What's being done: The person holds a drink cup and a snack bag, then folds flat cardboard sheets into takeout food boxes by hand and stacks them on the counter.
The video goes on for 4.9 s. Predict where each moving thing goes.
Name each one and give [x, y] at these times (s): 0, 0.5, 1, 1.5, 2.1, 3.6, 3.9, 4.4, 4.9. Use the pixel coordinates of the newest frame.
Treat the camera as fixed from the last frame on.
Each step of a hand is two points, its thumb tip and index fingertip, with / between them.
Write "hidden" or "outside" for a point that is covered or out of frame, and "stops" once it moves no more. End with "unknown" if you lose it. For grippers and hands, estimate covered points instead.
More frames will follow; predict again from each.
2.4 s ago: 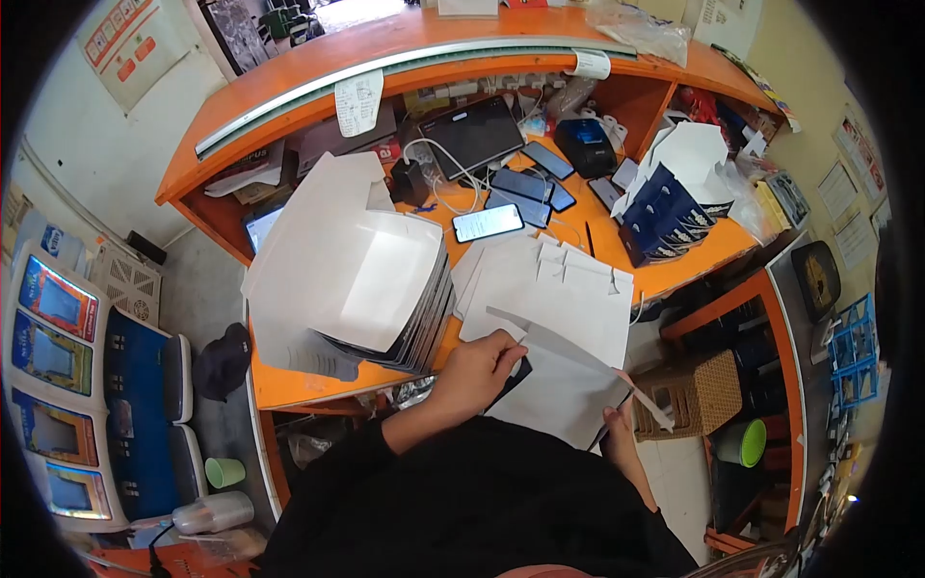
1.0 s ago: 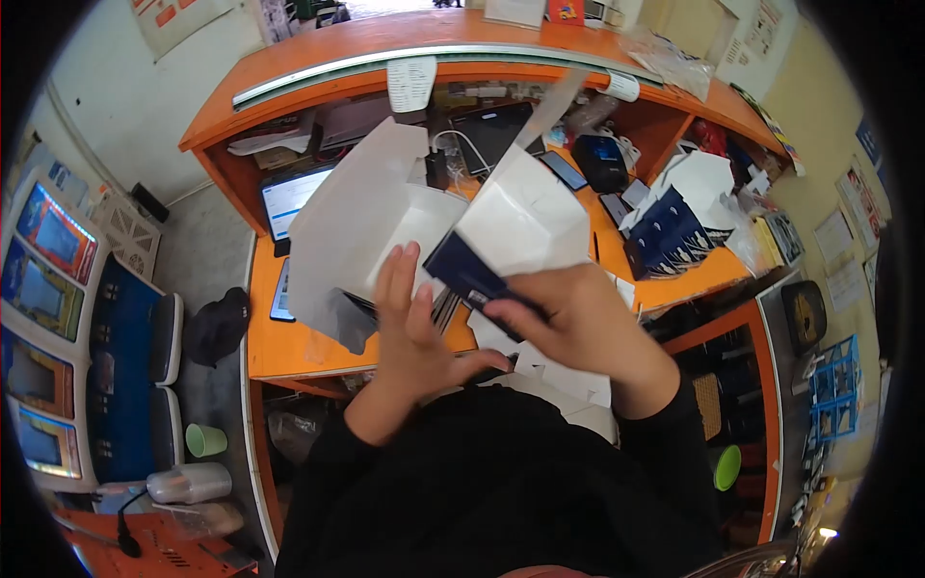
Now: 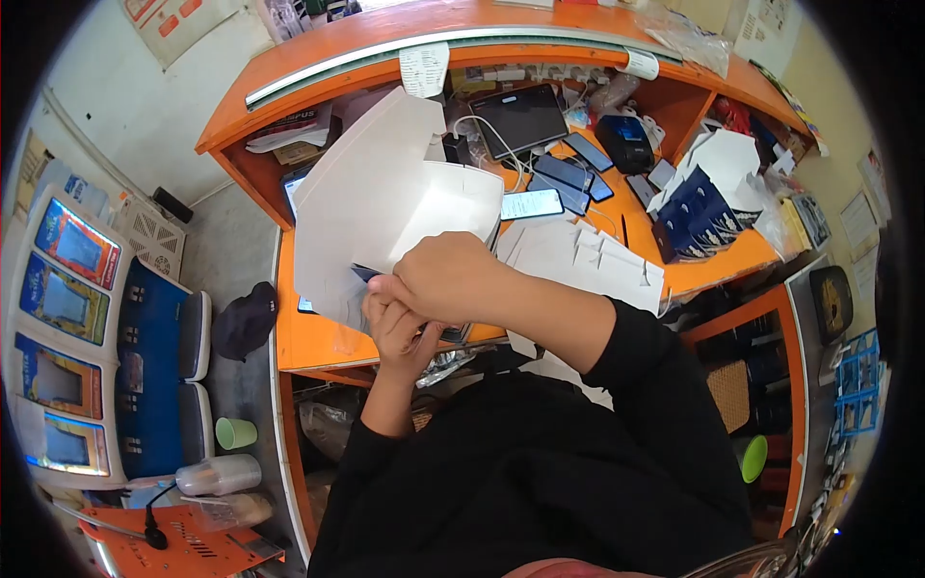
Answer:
clear bag of puffed grain snack: hidden hidden [325, 318] [424, 347] [526, 335] [620, 520] [618, 519] [611, 537] [628, 550]
left hand: [445, 313]/[434, 309] [333, 313]/[301, 308] [341, 321]/[314, 320] [458, 380]/[368, 337] [512, 355]/[492, 301] [560, 499]/[587, 505] [572, 510]/[589, 517] [555, 540]/[578, 545] [544, 564]/[564, 571]
right hand: [388, 295]/[423, 288] [537, 279]/[533, 233] [583, 296]/[571, 269] [442, 398]/[431, 321] [529, 359]/[530, 297] [585, 482]/[596, 494] [602, 486]/[609, 499] [606, 500]/[606, 521] [619, 513]/[620, 533]

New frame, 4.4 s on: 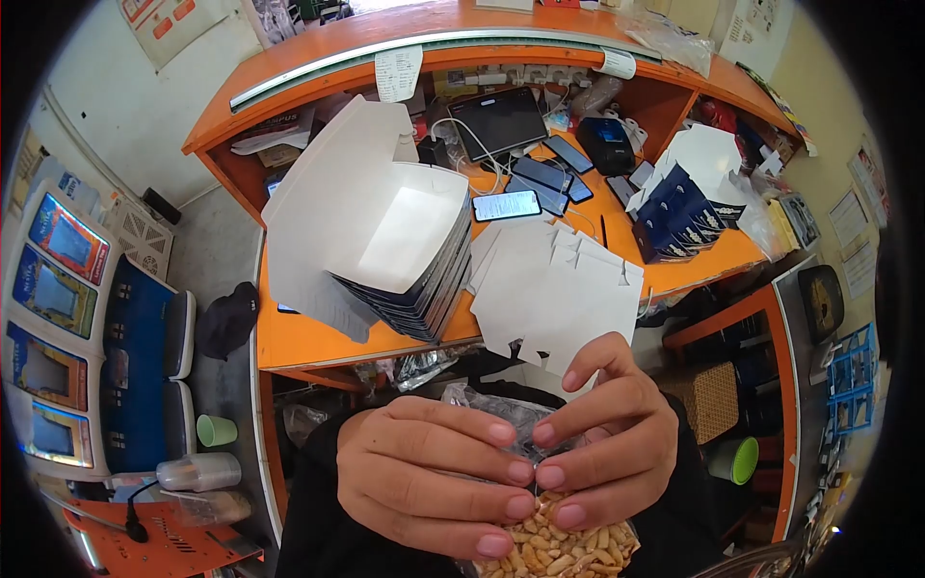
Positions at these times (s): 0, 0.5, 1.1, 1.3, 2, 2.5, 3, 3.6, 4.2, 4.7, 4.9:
clear bag of puffed grain snack: [551, 532] [572, 548] [586, 536] [586, 470] [500, 368] [319, 376] hidden hidden hidden hidden hidden
navy and white cardboard takeout box: [558, 298] [558, 298] [558, 298] [558, 298] [558, 298] [558, 298] [558, 298] [572, 232] [659, 218] [748, 103] [694, 71]
left hand: [489, 531]/[508, 536] [481, 557]/[495, 565] [524, 530]/[541, 531] [535, 466]/[542, 432] [498, 368]/[483, 305] [260, 393]/[262, 377] [322, 313]/[314, 308] [310, 375]/[293, 365] [583, 333]/[581, 327] [585, 347]/[592, 351] [582, 346]/[589, 351]
right hand: [549, 490]/[542, 512] [563, 505]/[558, 526] [578, 490]/[576, 505] [568, 462]/[576, 412] [530, 362]/[531, 309] [587, 308]/[618, 213] [566, 367]/[564, 347] [586, 343]/[582, 339] [639, 343]/[645, 321] [603, 344]/[607, 339] [609, 342]/[616, 336]

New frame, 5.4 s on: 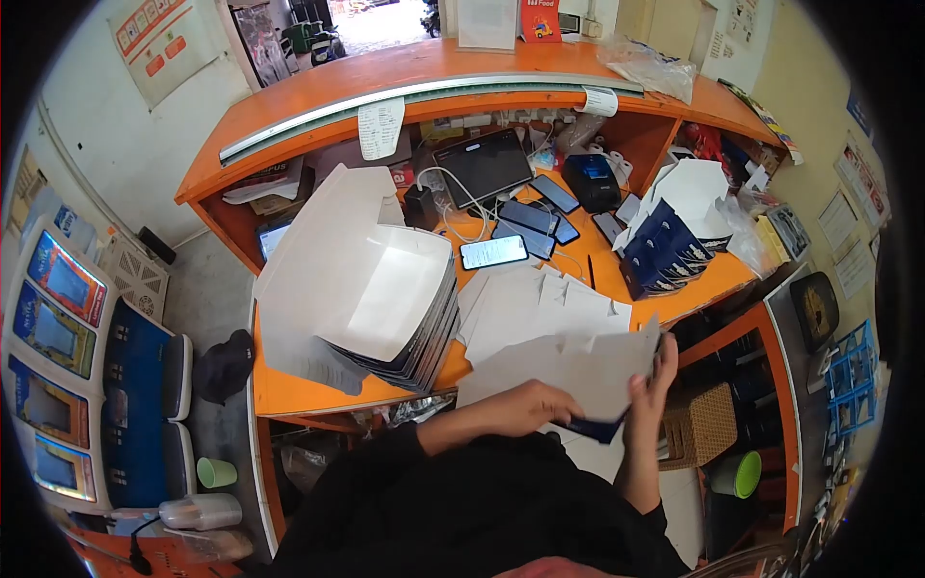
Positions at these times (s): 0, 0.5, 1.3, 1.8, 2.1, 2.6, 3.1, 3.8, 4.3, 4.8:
navy and white cardboard takeout box: [564, 376] [563, 336] [516, 323] [548, 359] [521, 361] [536, 349] [551, 407] [596, 387] [582, 355] [497, 308]
left hand: [563, 420]/[577, 423] [566, 361]/[579, 333] [581, 381]/[591, 383] [526, 392]/[525, 395] [529, 406]/[531, 402] [557, 413]/[562, 396] [515, 369]/[512, 362] [524, 445]/[537, 352] [533, 450]/[508, 333] [529, 412]/[429, 315]
right hand: [633, 374]/[649, 348] [636, 421]/[627, 392] [588, 396]/[606, 361] [580, 371]/[583, 360] [550, 404]/[549, 396] [569, 398]/[582, 377] [594, 444]/[620, 389] [635, 418]/[629, 385] [631, 438]/[639, 375] [461, 426]/[473, 376]

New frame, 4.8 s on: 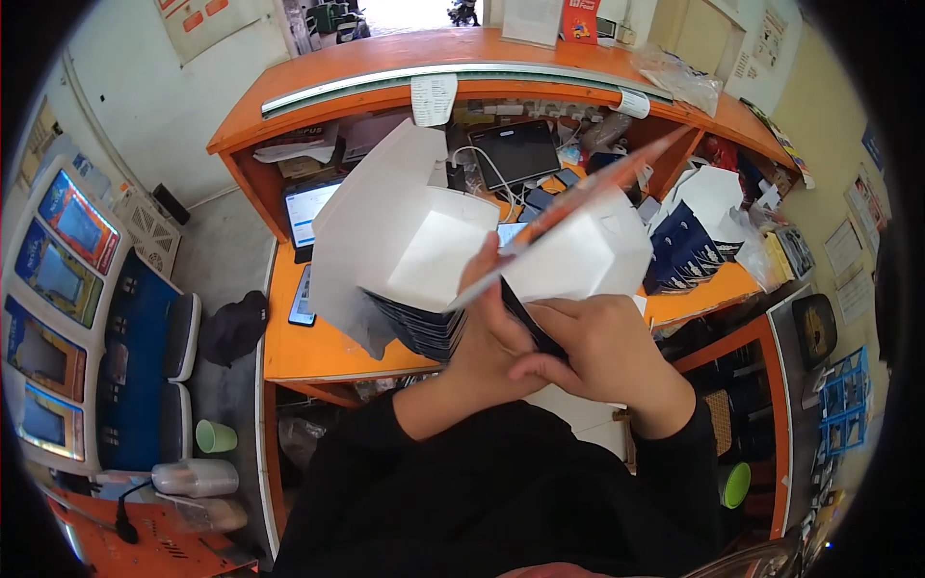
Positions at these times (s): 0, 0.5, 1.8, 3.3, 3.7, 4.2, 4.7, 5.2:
navy and white cardboard takeout box: [571, 253] [399, 192] [415, 223] stops
navy and white cardboard takeout box: [606, 284] [606, 284] [606, 284] [606, 284] [627, 270] [698, 249] [725, 258] [723, 238]
left hand: [573, 370]/[498, 261] [440, 325]/[429, 309] [422, 328]/[423, 318] [693, 396]/[800, 295] [616, 347]/[625, 312] [596, 324]/[599, 327] [606, 358]/[609, 359] [598, 316]/[606, 306]
right hand: [522, 370]/[534, 323] [406, 229]/[430, 210] [380, 317]/[385, 303] [583, 388]/[581, 367] [597, 360]/[600, 359] [672, 340]/[678, 332] [654, 338]/[664, 326] [659, 401]/[649, 357]

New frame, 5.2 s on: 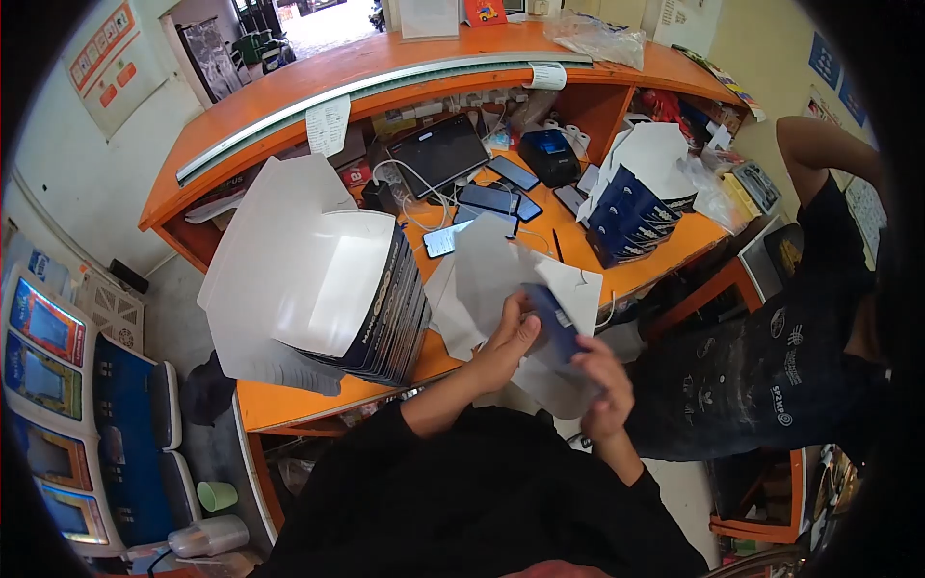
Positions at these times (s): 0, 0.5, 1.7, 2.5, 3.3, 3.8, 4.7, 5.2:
navy and white cardboard takeout box: [529, 315] [487, 300] [481, 366] [518, 384] [547, 377] [519, 342] [201, 286] [258, 278]
left hand: [532, 319]/[544, 303] [550, 356]/[560, 355] [508, 428]/[511, 409] [469, 353]/[466, 342] [487, 465]/[481, 334] [516, 427]/[457, 303] [355, 369]/[334, 350] [352, 359]/[331, 356]
right hand: [609, 403]/[594, 355] [567, 372]/[570, 342] [534, 397]/[532, 391] [574, 414]/[575, 379] [616, 375]/[594, 365] [613, 404]/[620, 298] [254, 333]/[283, 282] [282, 324]/[293, 297]

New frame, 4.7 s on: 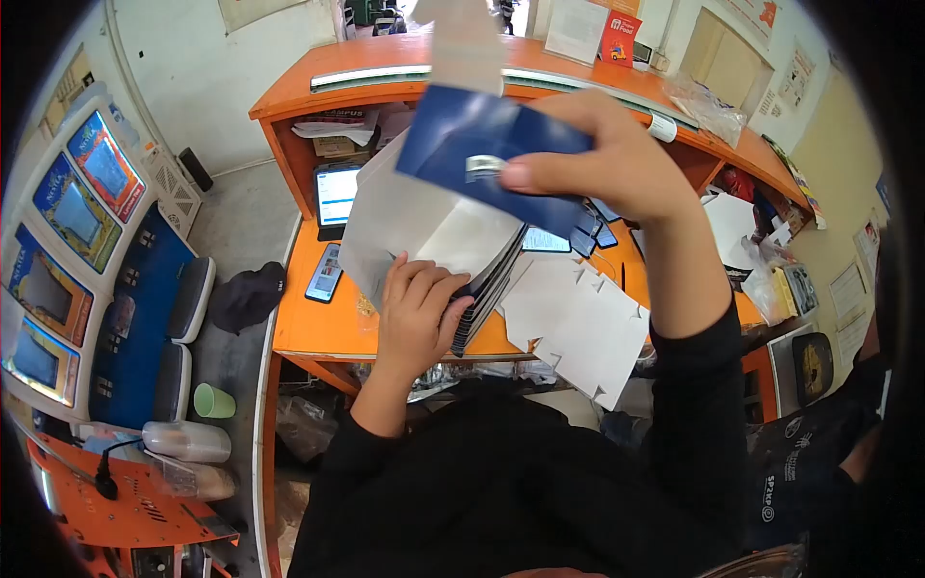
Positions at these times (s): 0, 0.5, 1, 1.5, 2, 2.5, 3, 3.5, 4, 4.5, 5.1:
navy and white cardboard takeout box: [484, 130] [433, 179] [468, 190] [468, 201] [470, 215] stops
navy and white cardboard takeout box: [578, 325] [578, 325] [578, 325] [578, 325] [578, 325] [578, 325] [624, 302] [657, 299] [657, 289] [675, 253] [637, 236]
left hand: [470, 301]/[459, 276] [467, 292]/[452, 281] [475, 295]/[469, 289] [489, 302]/[468, 293] [483, 314]/[470, 310] [502, 336]/[491, 331] [585, 373]/[600, 350] [603, 346]/[602, 346] [607, 357]/[609, 358] [612, 313]/[620, 302] [612, 320]/[625, 332]
right hand: [503, 193]/[513, 174] [432, 229]/[441, 214] [459, 270]/[464, 258] [471, 152]/[490, 163] [498, 169]/[508, 188] [566, 305]/[565, 286] [601, 358]/[599, 352] [664, 364]/[664, 351] [635, 353]/[650, 332] [681, 379]/[672, 352] [626, 373]/[630, 349]

